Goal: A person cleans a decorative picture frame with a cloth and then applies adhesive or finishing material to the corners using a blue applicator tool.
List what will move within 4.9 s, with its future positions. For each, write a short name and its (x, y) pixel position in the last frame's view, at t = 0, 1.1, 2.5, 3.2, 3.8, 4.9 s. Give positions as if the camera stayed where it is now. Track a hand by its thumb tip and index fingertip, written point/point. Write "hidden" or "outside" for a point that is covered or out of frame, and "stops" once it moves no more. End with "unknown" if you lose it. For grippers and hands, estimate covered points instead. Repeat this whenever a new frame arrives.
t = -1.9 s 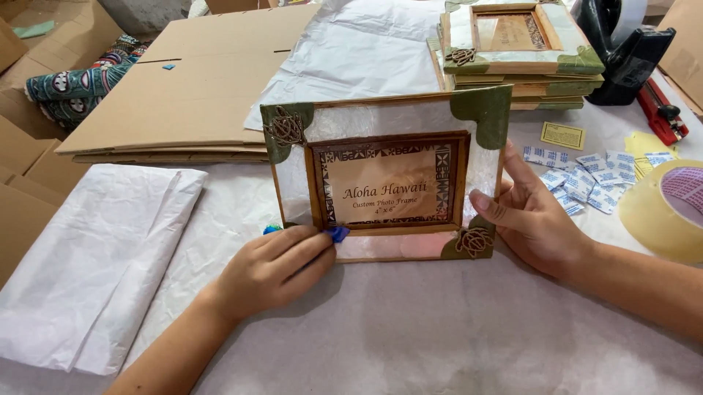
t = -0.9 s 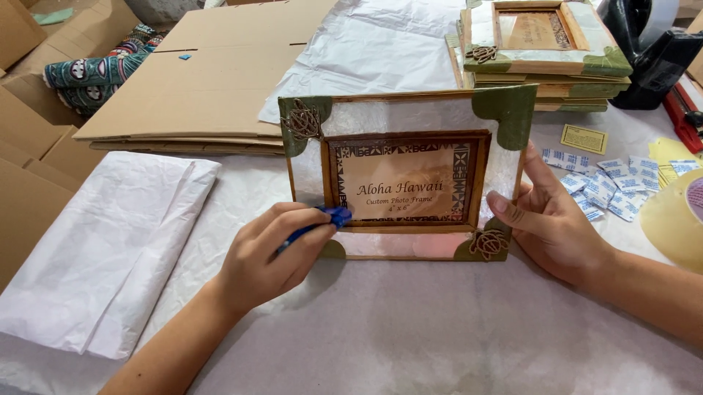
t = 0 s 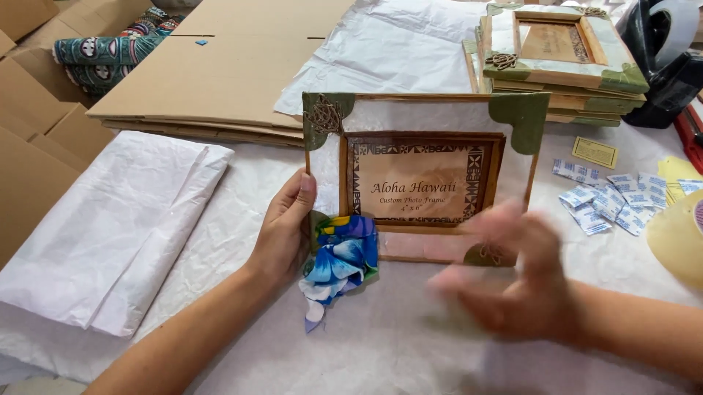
Aloha Hawaii picture frame with green corners: (423, 181) (420, 181) (425, 179) (420, 183) (417, 186) (403, 194)
blue floral cloth: (338, 261) (408, 269) (427, 236) (408, 258) (406, 267) (396, 147)
left hand: (311, 176)/(336, 171) (306, 179)/(310, 207) (306, 182)/(334, 170) (302, 178)/(325, 186) (296, 177)/(328, 176) (293, 177)/(302, 204)
right hand: (440, 288)/(496, 223) (416, 298)/(405, 274) (440, 247)/(423, 242) (414, 295)/(401, 269) (411, 313)/(403, 292) (401, 176)/(395, 177)

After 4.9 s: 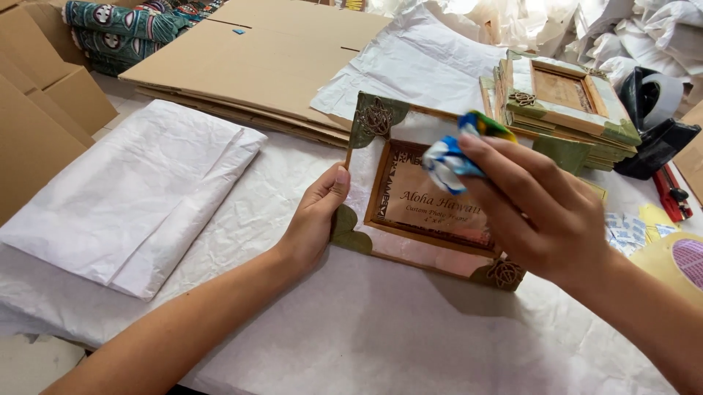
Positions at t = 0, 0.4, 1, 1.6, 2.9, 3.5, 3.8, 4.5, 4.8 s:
Aloha Hawaii picture frame with green corners: (448, 197) (450, 197) (450, 196) (457, 198) (468, 197) (466, 202) (461, 205) stops
blue floral cloth: (461, 151) (420, 133) (505, 184) (502, 172) (450, 239) (450, 241) (451, 243) (500, 186) (469, 215)
left hand: (346, 167)/(350, 194) (347, 167)/(359, 188) (349, 171)/(359, 190) (352, 172)/(360, 196) (359, 172)/(382, 180) (360, 174)/(386, 178) (355, 178)/(380, 184) (359, 177)/(384, 188) (359, 181)/(388, 182)
right hand: (474, 175)/(467, 175) (434, 162)/(417, 147) (514, 215)/(510, 204) (487, 228)/(495, 197) (462, 284)/(446, 258) (461, 285)/(447, 261) (464, 288)/(447, 261) (493, 233)/(491, 189) (479, 256)/(475, 230)

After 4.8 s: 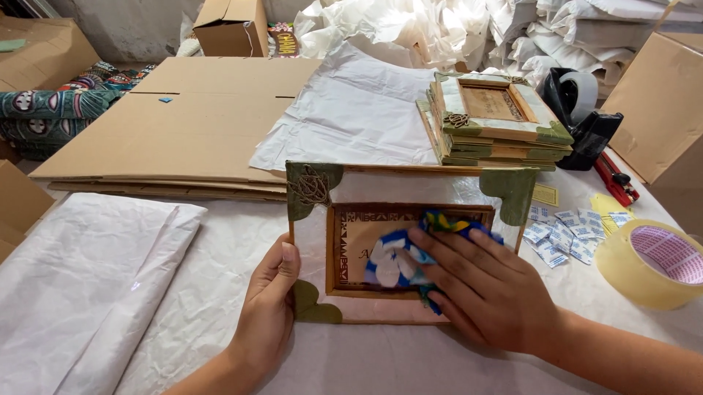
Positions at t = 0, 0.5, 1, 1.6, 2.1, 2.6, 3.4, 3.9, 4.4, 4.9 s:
Aloha Hawaii picture frame with green corners: (405, 247) (406, 249) (402, 246) (403, 246) (398, 245) (400, 244) (395, 242) stops
blue floral cloth: (412, 252) (407, 303) (402, 306) (402, 303) (409, 315) (430, 314) (422, 310) (416, 309) (430, 310) (424, 299)
left hand: (291, 242)/(324, 234) (289, 243)/(323, 233) (289, 243)/(317, 242) (293, 237)/(313, 249) (287, 239)/(312, 248) (287, 238)/(309, 251) (286, 236)/(297, 265) (286, 233)/(303, 257) (288, 233)/(295, 263) (288, 231)/(296, 262)
right hand: (430, 295)/(421, 267) (418, 345)/(400, 333) (411, 348)/(417, 334) (411, 346)/(416, 336) (406, 377)/(387, 354) (427, 333)/(449, 342) (424, 339)/(427, 326) (417, 364)/(412, 349) (446, 320)/(448, 305) (423, 347)/(414, 329)

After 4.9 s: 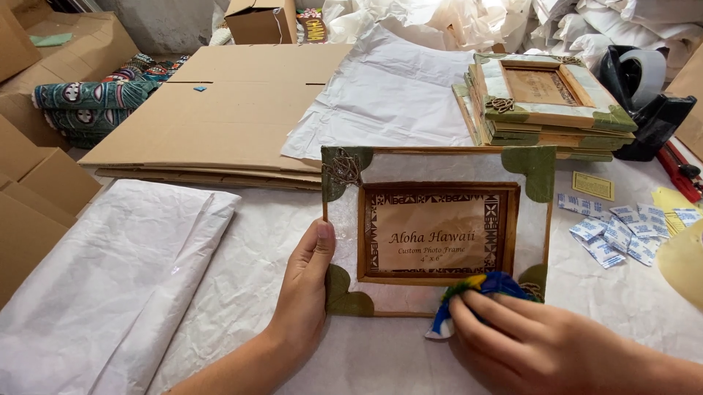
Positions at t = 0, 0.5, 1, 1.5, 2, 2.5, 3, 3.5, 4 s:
Aloha Hawaii picture frame with green corners: (436, 232) (437, 231) (439, 231) (437, 231) (437, 231) (437, 232) (438, 234) (437, 239) (418, 263)
blue floral cloth: (470, 296) (483, 302) (477, 292) (486, 296) (492, 289) (495, 298) (489, 281) (474, 284) (462, 299)
left hand: (326, 220)/(334, 252) (327, 221)/(328, 256) (328, 221)/(330, 256) (326, 223)/(332, 254) (327, 223)/(328, 258) (327, 224)/(329, 257) (328, 224)/(332, 257) (329, 226)/(328, 261) (333, 241)/(346, 236)
right hand: (470, 346)/(459, 326) (482, 336)/(483, 327) (493, 349)/(462, 309) (508, 323)/(497, 302) (491, 337)/(481, 312) (515, 311)/(494, 295) (521, 307)/(492, 280) (480, 318)/(467, 284) (475, 326)/(447, 299)

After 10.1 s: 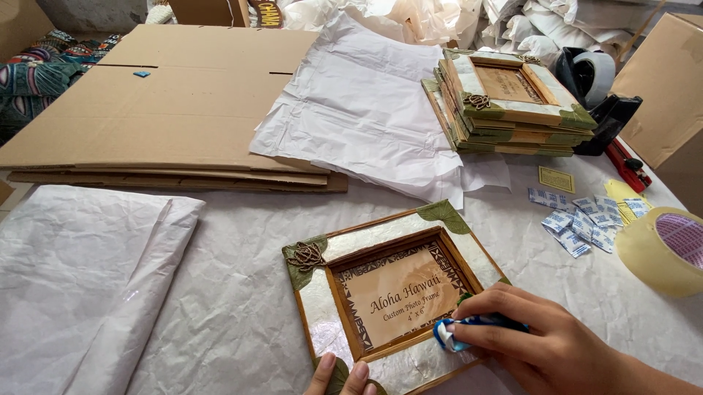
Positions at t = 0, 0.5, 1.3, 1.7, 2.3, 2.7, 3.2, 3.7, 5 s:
Aloha Hawaii picture frame with green corners: hidden (399, 296) (403, 301) (403, 301) (363, 240) (367, 248) stops
blue floral cloth: (461, 329) (458, 333) (458, 349) (455, 358) (414, 237) (444, 209) (445, 211) (449, 217) (449, 215)
right hand: (483, 348)/(452, 333) (485, 354)/(452, 338) (471, 383)/(449, 355) (465, 389)/(446, 363) (443, 251)/(418, 244) (449, 213)/(435, 203) (452, 216)/(438, 201) (452, 226)/(437, 209) (453, 221)/(438, 206)

